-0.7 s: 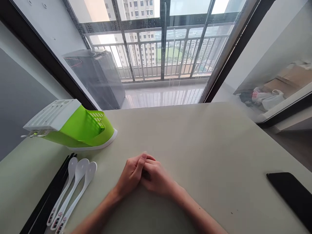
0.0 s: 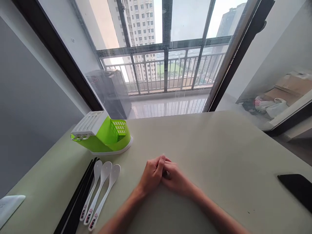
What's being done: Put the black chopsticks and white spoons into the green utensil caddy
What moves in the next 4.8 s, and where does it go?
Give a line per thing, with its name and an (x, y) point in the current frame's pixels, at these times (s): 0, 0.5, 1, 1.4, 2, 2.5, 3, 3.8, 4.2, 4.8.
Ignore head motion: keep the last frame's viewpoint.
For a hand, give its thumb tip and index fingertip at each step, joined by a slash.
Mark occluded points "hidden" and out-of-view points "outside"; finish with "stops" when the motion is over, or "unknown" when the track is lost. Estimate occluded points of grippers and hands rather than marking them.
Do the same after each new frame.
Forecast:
bundle of black chopsticks: (78, 196) (78, 196) (78, 196) (78, 196) (75, 205) (76, 203) (64, 205) (62, 218) (136, 182) (157, 179)
left hand: (166, 157)/(174, 164) (166, 157)/(173, 165) (165, 158)/(172, 167) (157, 189)/(160, 177) (76, 200)/(68, 191) (80, 197)/(74, 189) (65, 205)/(63, 204) (60, 207)/(79, 203) (137, 190)/(143, 201) (172, 171)/(168, 192)
right hand: (159, 175)/(157, 178) (160, 176)/(160, 179) (160, 176)/(158, 180) (152, 190)/(150, 196) (151, 191)/(151, 190) (152, 187)/(152, 188) (151, 187)/(152, 189) (152, 186)/(152, 190) (160, 175)/(155, 180) (173, 158)/(164, 166)

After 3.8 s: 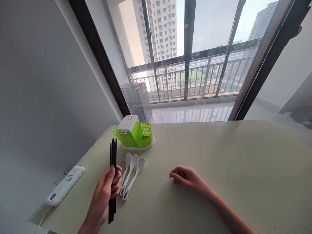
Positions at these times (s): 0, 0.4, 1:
bundle of black chopsticks: (113, 179) (159, 165) (175, 168)
left hand: (116, 168)/(121, 172) (162, 164)/(164, 178) (188, 160)/(184, 178)
right hand: (170, 174)/(170, 179) (178, 165)/(174, 170) (190, 154)/(181, 160)

